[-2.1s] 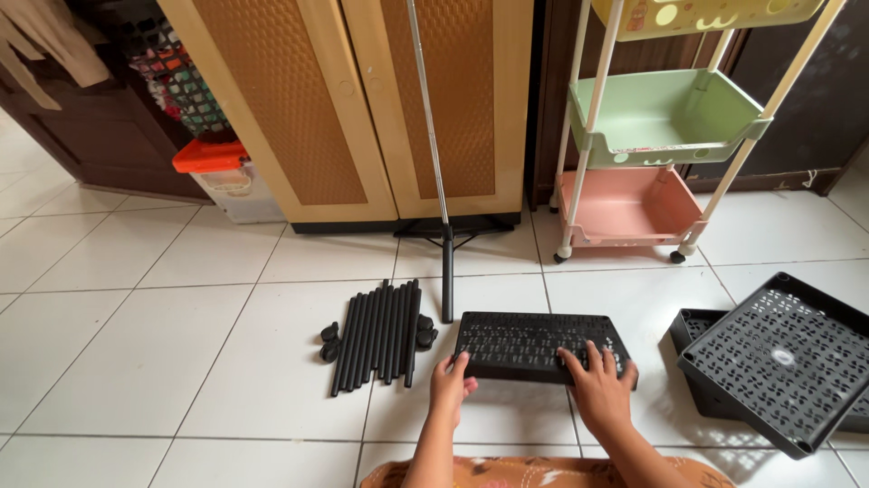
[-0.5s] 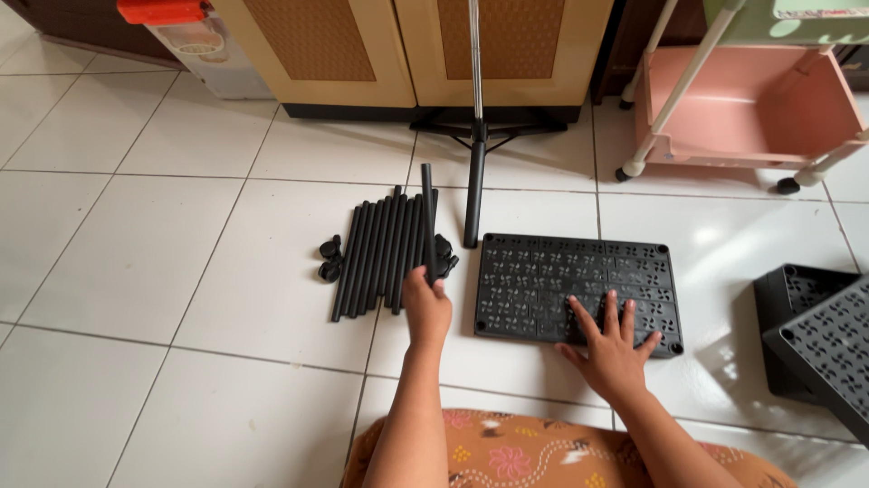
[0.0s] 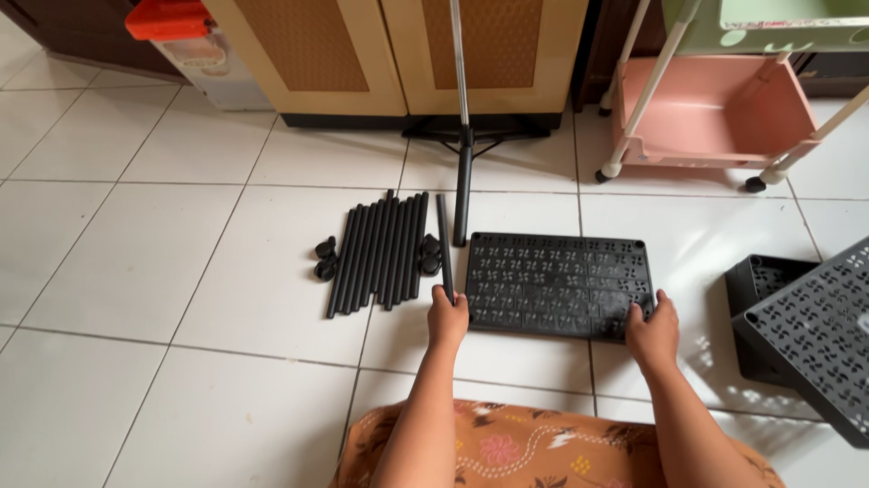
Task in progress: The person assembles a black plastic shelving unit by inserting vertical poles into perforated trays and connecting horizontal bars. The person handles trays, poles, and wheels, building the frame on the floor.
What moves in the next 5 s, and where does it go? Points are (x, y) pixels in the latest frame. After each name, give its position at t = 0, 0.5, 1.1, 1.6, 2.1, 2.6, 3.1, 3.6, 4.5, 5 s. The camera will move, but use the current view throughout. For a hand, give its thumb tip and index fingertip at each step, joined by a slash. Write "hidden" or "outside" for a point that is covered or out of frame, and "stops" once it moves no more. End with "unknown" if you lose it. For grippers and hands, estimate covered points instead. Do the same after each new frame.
black perforated tray: (558, 285) (573, 256) (563, 294) (568, 301) stops
black plastic pole: (445, 252) (418, 245) (462, 250) (435, 267) (452, 312) (462, 308) (469, 306) (471, 309) hidden hidden
left hand: (462, 294)/(453, 295) (436, 259)/(447, 257) (471, 285)/(470, 277) (473, 302)/(464, 288) (484, 320)/(478, 306) (486, 322)/(479, 320) (487, 323)/(479, 323) (495, 293)/(475, 275) (468, 266)/(486, 274) (467, 265)/(485, 279)
right hand: (634, 305)/(662, 290) (703, 275)/(682, 261) (666, 314)/(670, 296) (578, 355)/(570, 315) (577, 380)/(555, 336) stops

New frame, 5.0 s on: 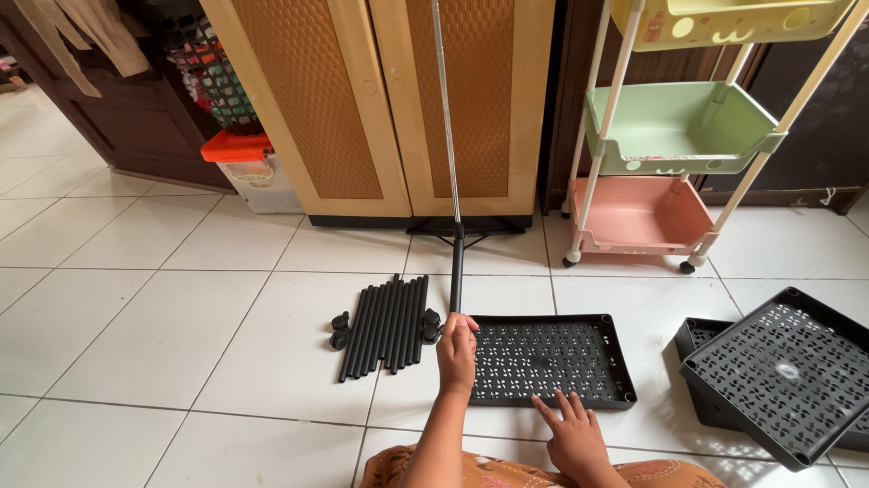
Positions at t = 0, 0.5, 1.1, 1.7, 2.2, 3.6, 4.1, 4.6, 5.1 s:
right hand: (561, 439)/(536, 396) (560, 440)/(535, 397) (562, 439)/(536, 396) (559, 440)/(536, 397) (559, 442)/(536, 396) (545, 421)/(538, 390) stops

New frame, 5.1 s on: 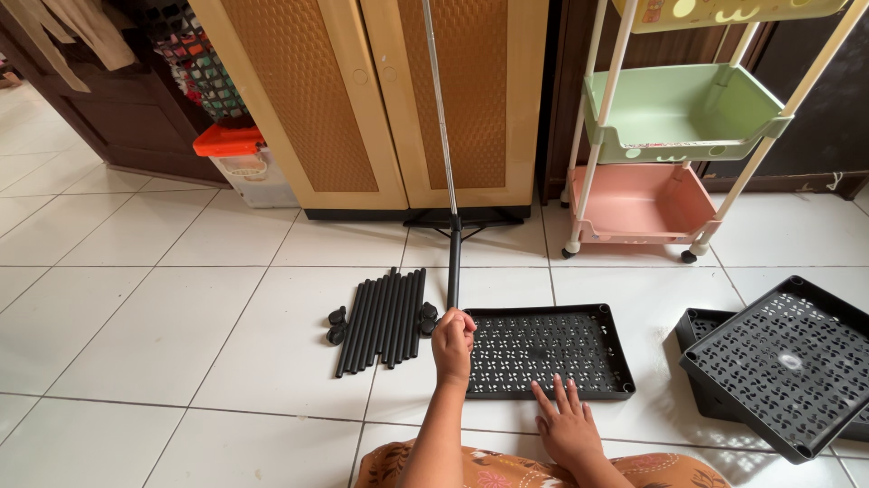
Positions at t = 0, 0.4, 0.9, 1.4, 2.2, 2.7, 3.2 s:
black plastic pole: (418, 313) (418, 313) (418, 313) (418, 313) (418, 313) (417, 308) (417, 296)
left hand: (458, 318)/(471, 331) (459, 313)/(473, 328) (414, 334)/(405, 331) (408, 349)/(404, 347) (417, 350)/(412, 351) (416, 346)/(412, 347) (427, 331)/(418, 336)
right hand: (539, 419)/(534, 383) (538, 418)/(536, 383) (517, 403)/(517, 365) (486, 381)/(488, 348) (489, 379)/(492, 345) (495, 378)/(498, 344) (498, 356)/(506, 330)

